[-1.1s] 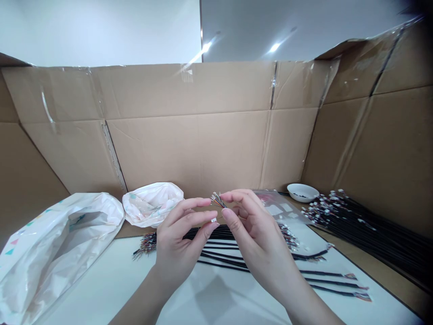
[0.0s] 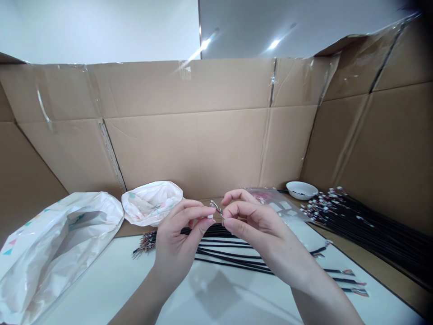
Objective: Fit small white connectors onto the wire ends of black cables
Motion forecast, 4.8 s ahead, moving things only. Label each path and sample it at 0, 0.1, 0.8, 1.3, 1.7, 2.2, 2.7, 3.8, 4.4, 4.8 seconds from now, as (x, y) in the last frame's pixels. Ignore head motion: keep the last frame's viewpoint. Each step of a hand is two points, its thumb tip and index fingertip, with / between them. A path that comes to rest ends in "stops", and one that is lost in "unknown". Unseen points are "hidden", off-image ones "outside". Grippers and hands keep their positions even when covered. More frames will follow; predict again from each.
small white connector: (210, 217) (212, 217) (215, 219) (217, 221) (218, 223) (215, 222) (214, 224) (214, 228) (214, 229) (213, 225)
black cable with exposed wire ends: (221, 213) (222, 214) (223, 217) (237, 230) (238, 232) (238, 233) (237, 233) (233, 237) (233, 238) (235, 231)
left hand: (208, 217)/(216, 214) (208, 217)/(217, 215) (216, 221)/(220, 216) (220, 222)/(223, 218) (220, 223)/(225, 218) (218, 225)/(219, 217) (218, 227)/(220, 219) (218, 232)/(221, 230) (220, 232)/(223, 230) (216, 228)/(214, 223)
right hand: (224, 215)/(230, 234) (224, 216)/(231, 236) (234, 219)/(228, 228) (236, 222)/(230, 234) (236, 222)/(231, 235) (229, 222)/(225, 231) (229, 223)/(224, 234) (234, 228)/(219, 235) (234, 227)/(220, 236) (227, 219)/(221, 229)

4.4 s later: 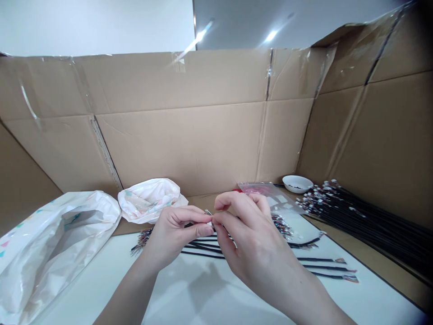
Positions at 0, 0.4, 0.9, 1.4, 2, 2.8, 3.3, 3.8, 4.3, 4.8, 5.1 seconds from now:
small white connector: (210, 224) (209, 220) (209, 221) (208, 220) (208, 221) (202, 211) (203, 212) (206, 215) (206, 215) (208, 217) (210, 221)
black cable with exposed wire ends: (229, 233) (231, 226) (229, 230) (231, 226) (229, 228) (219, 212) (214, 206) (215, 204) (220, 204) (218, 206) (214, 206)
left hand: (216, 227)/(219, 225) (212, 224)/(210, 219) (215, 227)/(210, 223) (212, 225)/(208, 218) (210, 227)/(207, 221) (201, 217)/(204, 214) (203, 219)/(205, 216) (206, 219)/(209, 219) (206, 218)/(208, 217) (207, 220)/(210, 220) (208, 221)/(215, 224)
right hand: (230, 222)/(216, 231) (222, 214)/(217, 224) (226, 217)/(216, 228) (221, 216)/(217, 225) (221, 218)/(216, 228) (215, 216)/(209, 217) (217, 205)/(213, 209) (218, 203)/(211, 201) (225, 199)/(207, 199) (218, 206)/(202, 204) (212, 210)/(204, 220)

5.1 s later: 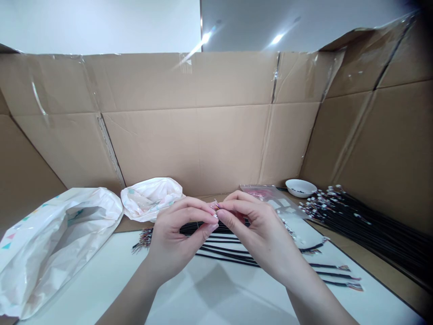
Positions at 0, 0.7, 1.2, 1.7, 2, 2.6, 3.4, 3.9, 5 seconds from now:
small white connector: (215, 222) (209, 217) (205, 217) (216, 201) (207, 211) (209, 218) (209, 219) (210, 212) (215, 212)
black cable with exposed wire ends: (219, 207) (221, 210) (215, 210) (222, 208) (217, 211) (232, 220) (233, 222) (232, 218) (224, 217)
left hand: (213, 222)/(220, 225) (210, 216)/(210, 196) (205, 202)/(211, 213) (206, 208)/(210, 218) (205, 200)/(207, 209) (206, 204)/(209, 215) (207, 206)/(209, 219) (202, 203)/(204, 201) (221, 213)/(217, 209)
right hand: (217, 211)/(208, 221) (222, 201)/(219, 206) (219, 207)/(216, 212) (225, 196)/(226, 206) (221, 204)/(217, 197) (217, 208)/(212, 214) (218, 208)/(212, 214) (222, 207)/(217, 213) (232, 208)/(228, 213)

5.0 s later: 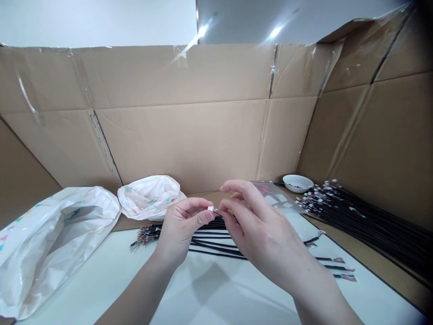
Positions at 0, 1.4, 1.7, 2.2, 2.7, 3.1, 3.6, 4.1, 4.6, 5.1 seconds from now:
black cable with exposed wire ends: (219, 213) (218, 218) (215, 218) (212, 221) (225, 222) (226, 220) (225, 213) (224, 217) (227, 218) (231, 221)
left hand: (216, 209)/(212, 205) (218, 215)/(213, 210) (216, 217)/(212, 213) (213, 220)/(210, 215) (212, 219)/(209, 213) (212, 219)/(209, 211) (211, 218)/(207, 215) (206, 205)/(208, 210) (210, 216)/(209, 213) (213, 216)/(213, 210)
right hand: (227, 205)/(223, 209) (227, 213)/(219, 218) (224, 209)/(216, 216) (219, 211)/(211, 215) (219, 211)/(212, 218) (219, 210)/(215, 218) (219, 205)/(220, 221) (216, 208)/(213, 215) (223, 211)/(218, 219) (229, 210)/(224, 221)

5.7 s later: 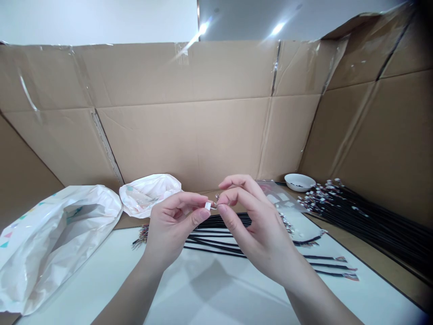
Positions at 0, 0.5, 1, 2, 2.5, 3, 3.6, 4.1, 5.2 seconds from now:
small white connector: (208, 206) (211, 210) (213, 215) (210, 207) (210, 206) (208, 204) (215, 211) (218, 214) (212, 213)
black cable with exposed wire ends: (216, 207) (218, 212) (219, 212) (214, 205) (213, 203) (212, 200) (223, 208) (227, 215) (221, 211)
left hand: (210, 207)/(207, 202) (215, 215)/(209, 208) (219, 220)/(213, 215) (209, 208)/(213, 211) (208, 204)/(212, 209) (209, 205)/(214, 213) (214, 215)/(221, 210) (217, 216)/(226, 211) (213, 213)/(221, 212)
right hand: (223, 205)/(220, 212) (225, 201)/(219, 212) (226, 203)/(219, 214) (217, 206)/(213, 221) (214, 203)/(209, 218) (214, 206)/(210, 214) (230, 208)/(225, 215) (233, 212)/(228, 219) (226, 210)/(224, 220)

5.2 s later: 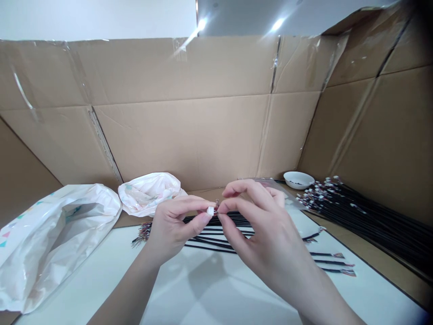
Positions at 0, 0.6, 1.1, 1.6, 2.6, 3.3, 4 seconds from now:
black cable with exposed wire ends: (219, 209) (219, 210) (223, 216) (222, 216) (219, 215) (221, 217) (221, 219)
left hand: (211, 211)/(219, 210) (208, 219)/(222, 213) (208, 216)/(218, 212) (208, 214)/(220, 208) (208, 217)/(218, 212) (207, 210)/(212, 218) (209, 219)/(218, 219)

